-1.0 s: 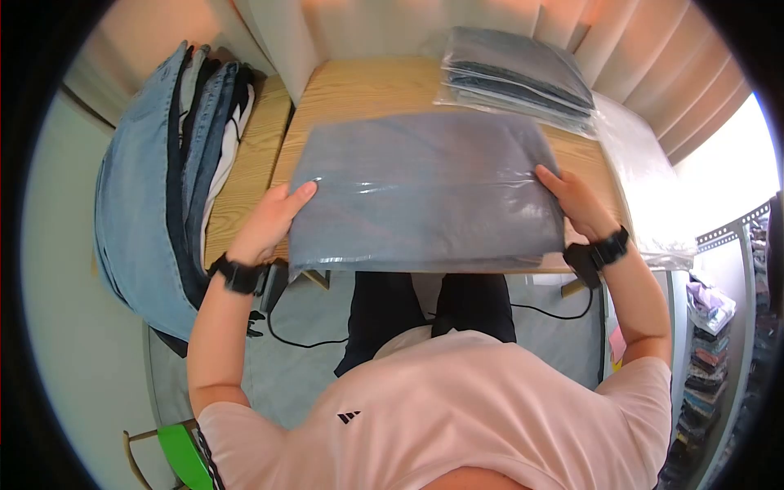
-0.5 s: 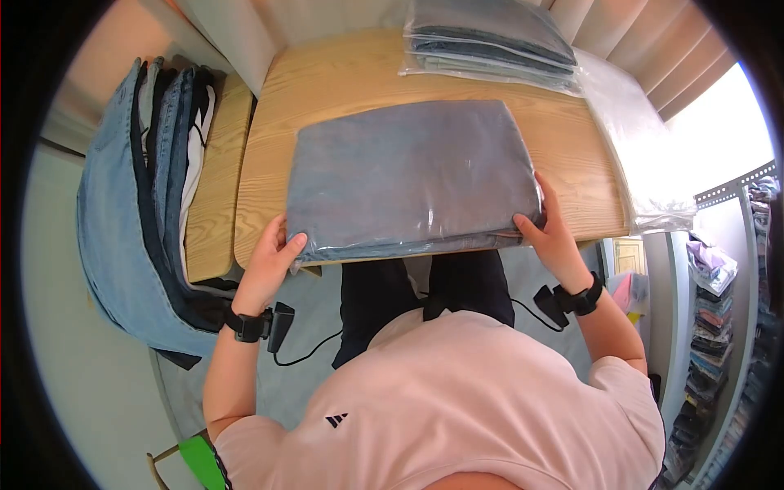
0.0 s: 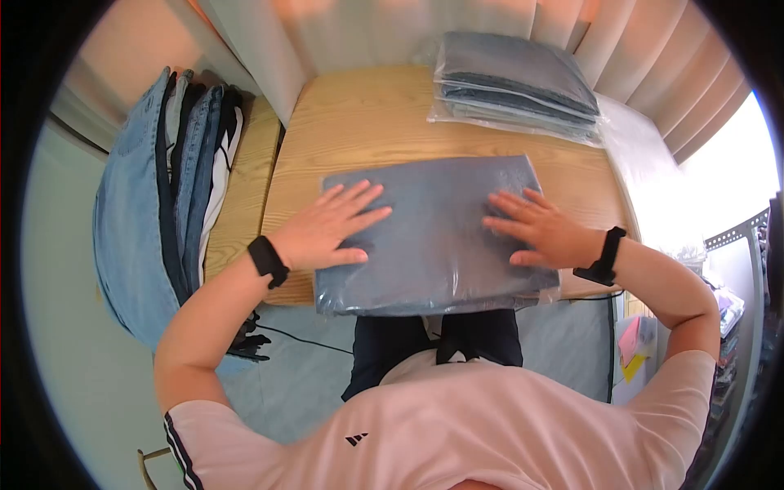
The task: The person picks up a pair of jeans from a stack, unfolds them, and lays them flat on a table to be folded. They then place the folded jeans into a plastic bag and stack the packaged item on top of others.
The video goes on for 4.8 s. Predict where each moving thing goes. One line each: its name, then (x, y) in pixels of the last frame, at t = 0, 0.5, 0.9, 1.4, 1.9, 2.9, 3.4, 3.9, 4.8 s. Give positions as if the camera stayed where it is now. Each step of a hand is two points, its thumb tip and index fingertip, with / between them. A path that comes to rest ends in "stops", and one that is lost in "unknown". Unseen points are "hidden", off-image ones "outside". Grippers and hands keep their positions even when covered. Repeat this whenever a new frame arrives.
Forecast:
folded blue jeans in clear plastic bag: (435, 235) (429, 223) (442, 232) (439, 236) (443, 244) (507, 283) (554, 40) (526, 51) (531, 58)
left hand: (363, 260)/(380, 210) (376, 267)/(396, 226) (371, 264)/(396, 220) (310, 279)/(310, 265) (323, 285)/(324, 276) (317, 296)/(320, 269) outside/(441, 0) (446, 61)/(440, 58) (328, 117)/(325, 110)
right hand: (514, 262)/(490, 223) (500, 269)/(477, 241) (501, 268)/(477, 236) (532, 267)/(547, 242) (525, 296)/(549, 263) (616, 267)/(597, 253) (647, 80)/(639, 75) (590, 99)/(588, 102) (573, 159)/(569, 155)

